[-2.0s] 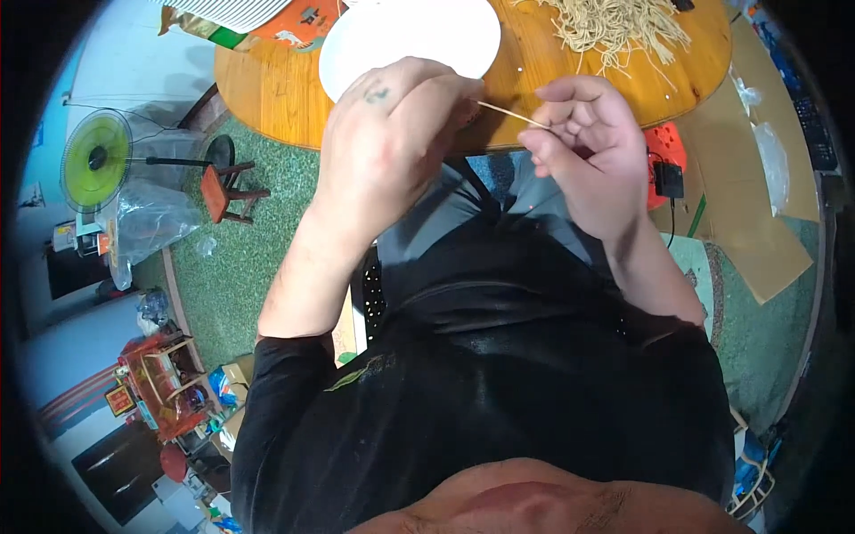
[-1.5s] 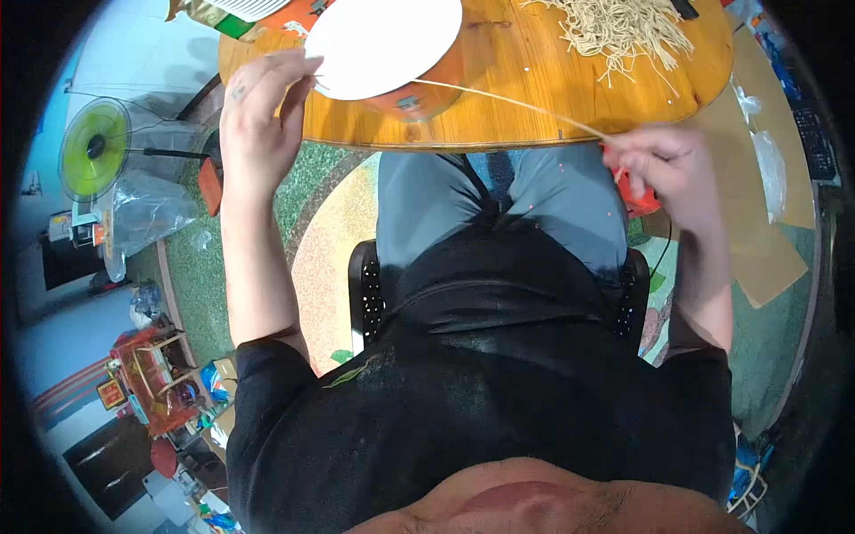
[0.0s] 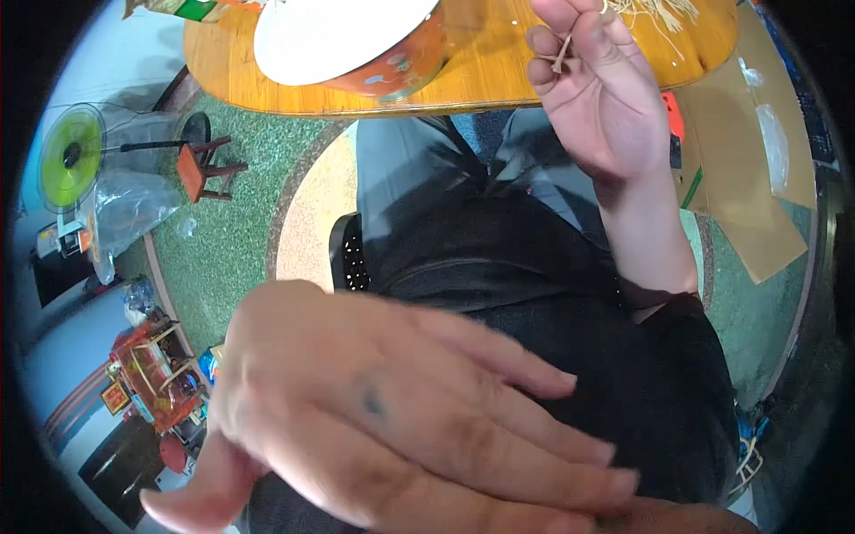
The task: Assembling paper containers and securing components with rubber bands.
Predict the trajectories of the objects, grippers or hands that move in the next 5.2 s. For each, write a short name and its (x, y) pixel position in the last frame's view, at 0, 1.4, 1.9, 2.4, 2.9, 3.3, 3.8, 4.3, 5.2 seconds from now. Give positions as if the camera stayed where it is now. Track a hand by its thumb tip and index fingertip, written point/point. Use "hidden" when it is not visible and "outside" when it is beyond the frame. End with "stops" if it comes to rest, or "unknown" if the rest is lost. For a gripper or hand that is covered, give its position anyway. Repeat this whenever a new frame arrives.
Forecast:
orange paper bowl: (354, 37) (354, 37) (412, 46) (411, 47) (407, 54) (418, 45) (409, 40) (414, 40) (421, 37)
beige string: (564, 51) (468, 37) (438, 19) (435, 18) (433, 21) (458, 5) (465, 7) (451, 7) outside
left hand: (290, 493)/(500, 493) (404, 23)/(391, 16) (413, 14)/(415, 9) (414, 16)/(420, 12) (427, 17)/(421, 27) (428, 1)/outside outside/(408, 1) outside (461, 11)/outside
right hand: (592, 22)/outside (493, 62)/(485, 49) (460, 27)/(472, 26) (453, 25)/(467, 26) (450, 27)/(465, 23) outside outside outside outside

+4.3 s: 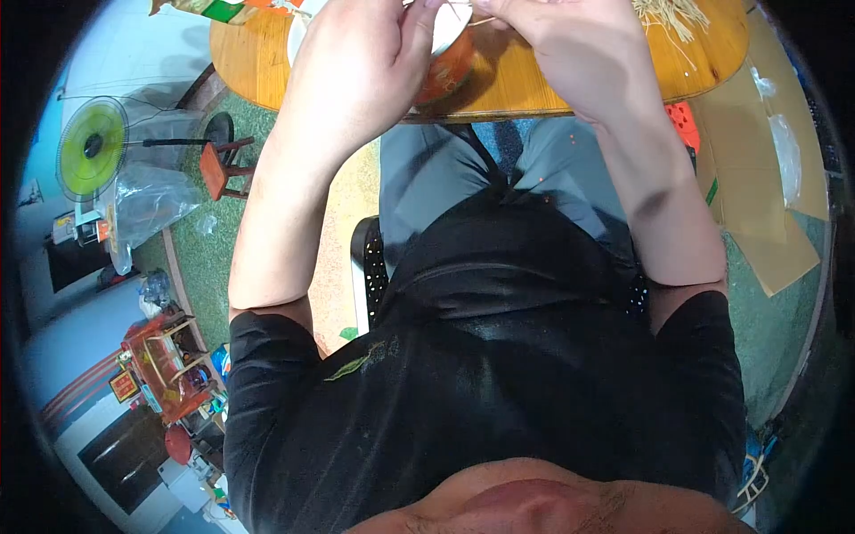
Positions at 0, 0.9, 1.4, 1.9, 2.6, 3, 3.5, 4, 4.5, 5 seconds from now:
orange paper bowl: (441, 51) (440, 49) (451, 62) (440, 56) (443, 54) (441, 52) (416, 45) (438, 52) (439, 51) (436, 67)
beige string: (474, 20) (470, 10) (468, 19) (480, 18) (482, 16) (476, 18) (476, 24) (469, 54) (453, 12) (505, 14)
left hand: outside (483, 23)/outside (462, 20)/(465, 2) outside/(466, 21) outside/(473, 17) outside outside outside outside (462, 8)/(467, 50)
right hand: outside outside (487, 11)/outside outside (512, 24)/(527, 8) (505, 21)/(516, 23) (491, 41)/(499, 47) (486, 59)/(513, 49) (493, 20)/(499, 5) (510, 17)/(532, 16)

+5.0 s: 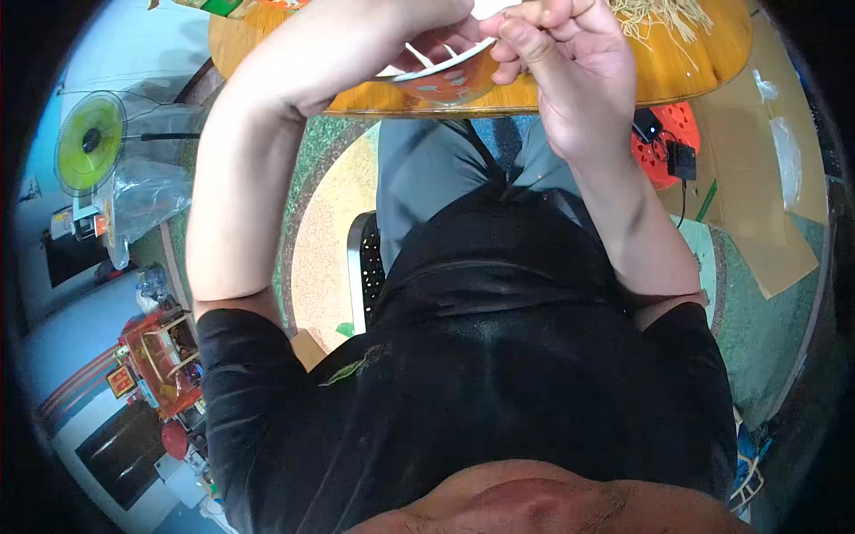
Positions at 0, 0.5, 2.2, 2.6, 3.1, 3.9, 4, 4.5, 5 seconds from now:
orange paper bowl: (434, 64) (444, 62) (453, 80) (442, 82) (443, 81) (439, 81) stops
beige string: (505, 12) (492, 19) hidden (492, 32) hidden hidden hidden hidden hidden
left hand: (462, 6)/(465, 48) outside (474, 11)/outside (476, 8)/outside (477, 9)/outside (484, 19)/outside (484, 20)/outside (495, 23)/outside (498, 9)/outside
right hand: (510, 15)/(532, 15) (503, 25)/(523, 23) outside/(493, 8) outside/(498, 3) outside outside (515, 1)/outside (510, 26)/outside (521, 34)/(530, 33)

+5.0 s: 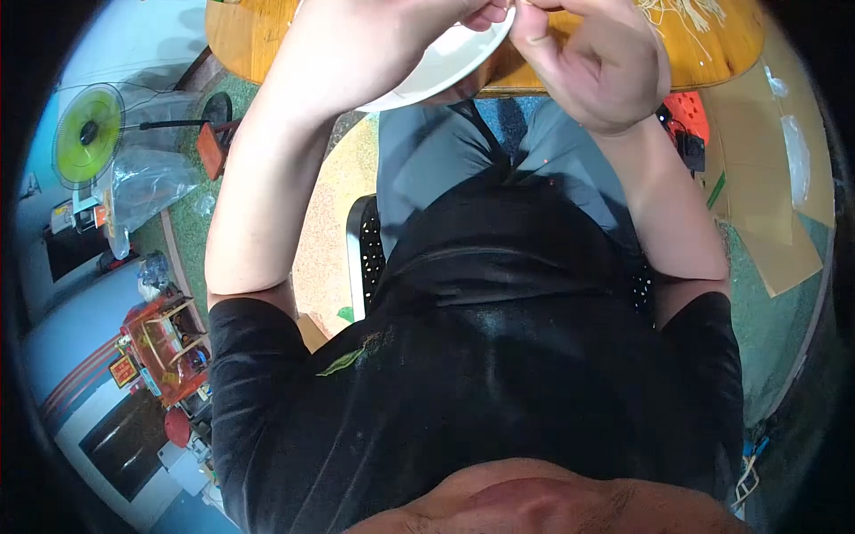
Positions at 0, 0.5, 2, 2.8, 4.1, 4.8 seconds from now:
orange paper bowl: (441, 61) (437, 67) outside hidden hidden hidden
beige string: hidden (529, 6) (495, 13) outside hidden hidden
left hand: outside (516, 10)/(533, 6) (498, 79)/(494, 1) outside unknown
right hand: (530, 9)/(541, 7) (532, 20)/(540, 1) (567, 61)/(658, 22) unknown

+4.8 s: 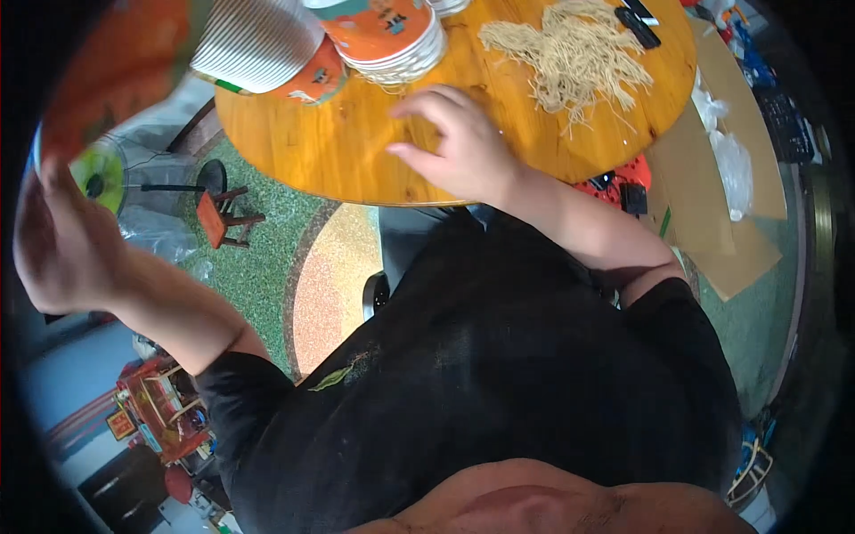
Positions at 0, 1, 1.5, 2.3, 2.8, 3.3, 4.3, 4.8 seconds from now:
orange paper bowl: (118, 67) (413, 89) (417, 92) (407, 111) stops
beige string: hidden hidden (550, 59) (501, 155) (478, 174) (482, 183) (469, 131) (465, 132)
right hand: (398, 148)/(403, 117) (551, 65)/(559, 74) (572, 65)/(575, 74) (516, 167)/(511, 163) (493, 180)/(490, 175) (491, 189)/(492, 178) (475, 142)/(475, 134) (474, 144)/(472, 135)

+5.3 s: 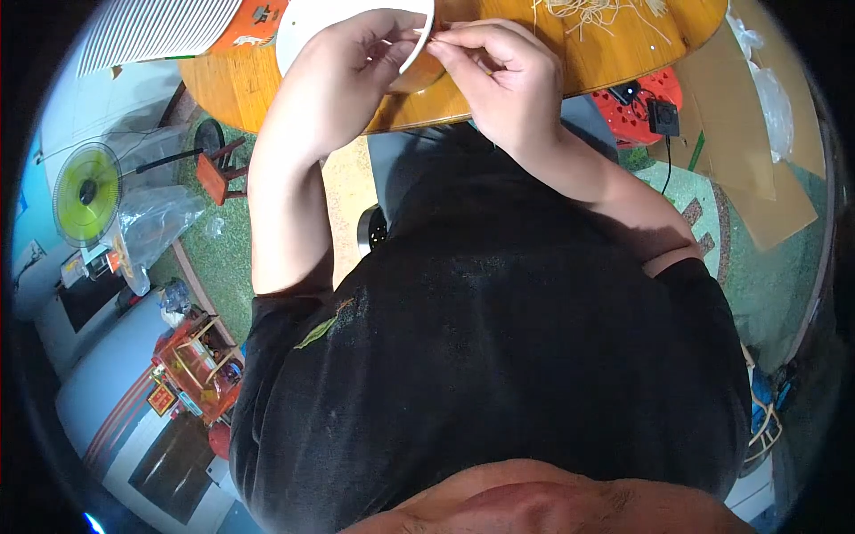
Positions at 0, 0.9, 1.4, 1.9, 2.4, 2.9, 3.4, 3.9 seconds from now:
orange paper bowl: (354, 24) (343, 25) (378, 36) (370, 46) (395, 46) (396, 42) (387, 47) (373, 52)
beige string: (430, 37) (413, 54) (463, 62) (417, 59) (436, 49) (430, 47) (436, 48) (432, 65)
left hand: (410, 44)/(416, 35) (359, 40)/(370, 27) (412, 75)/(426, 59) (413, 71)/(412, 56) (423, 61)/(416, 64) (420, 58)/(417, 63) (423, 58)/(425, 55) (423, 76)/(423, 56)
right hand: (437, 47)/(439, 35) (433, 69)/(439, 62) (475, 64)/(477, 55) (436, 51)/(440, 39) outside (433, 78)/(428, 59) (442, 68)/(438, 65) (447, 64)/(435, 63)

